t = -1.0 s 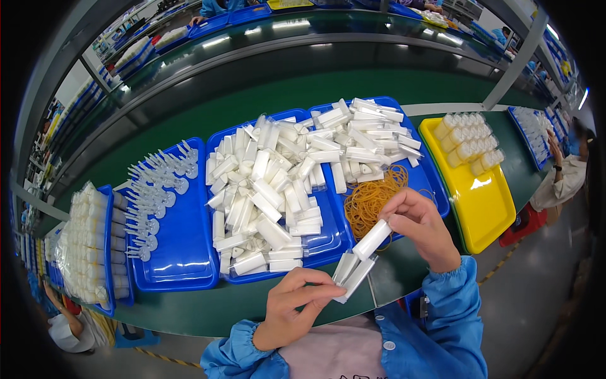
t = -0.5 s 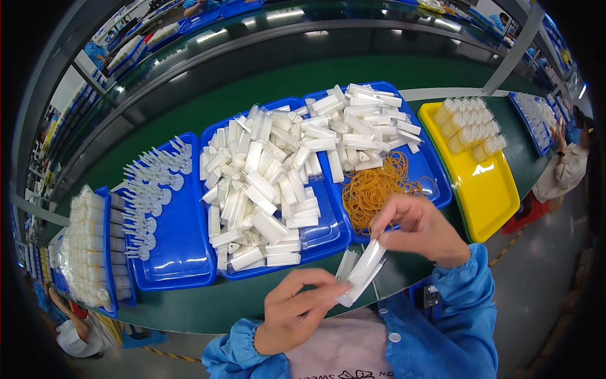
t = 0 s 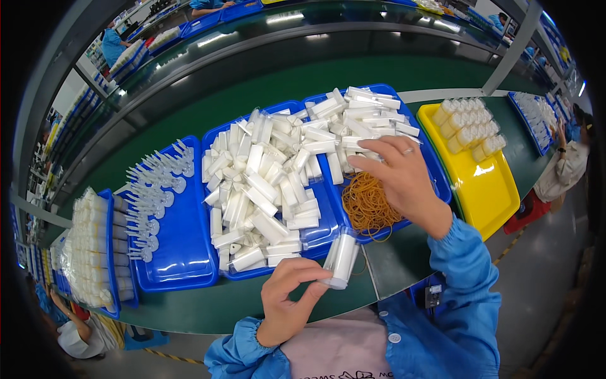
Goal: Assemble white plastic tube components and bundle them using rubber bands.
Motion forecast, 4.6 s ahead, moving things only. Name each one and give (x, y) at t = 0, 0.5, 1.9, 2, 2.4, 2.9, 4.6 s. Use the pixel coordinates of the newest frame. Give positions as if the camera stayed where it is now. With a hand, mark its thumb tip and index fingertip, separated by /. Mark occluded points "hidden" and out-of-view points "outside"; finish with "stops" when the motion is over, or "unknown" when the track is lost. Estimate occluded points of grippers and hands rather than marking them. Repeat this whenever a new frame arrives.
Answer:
bunch of white plastic tubes: (339, 262) (328, 260) (347, 275) (345, 276) (343, 268) (307, 280) (273, 305)
white plastic tube: hidden (377, 160) (352, 275) (351, 277) hidden hidden hidden
orange rubber band: (356, 264) (356, 264) (356, 264) (356, 264) (356, 264) (356, 264) (338, 299)
left hand: (326, 284)/(326, 272) (316, 285)/(318, 278) (326, 307)/(347, 301) (328, 303)/(343, 298) (333, 293)/(332, 284) (320, 287)/(335, 256) (312, 308)/(285, 273)
right hand: (375, 180)/(362, 167) (388, 151)/(390, 149) (342, 248)/(350, 249) (341, 245)/(349, 245) (333, 244)/(342, 245) (362, 265)/(363, 249) (383, 299)/(357, 263)

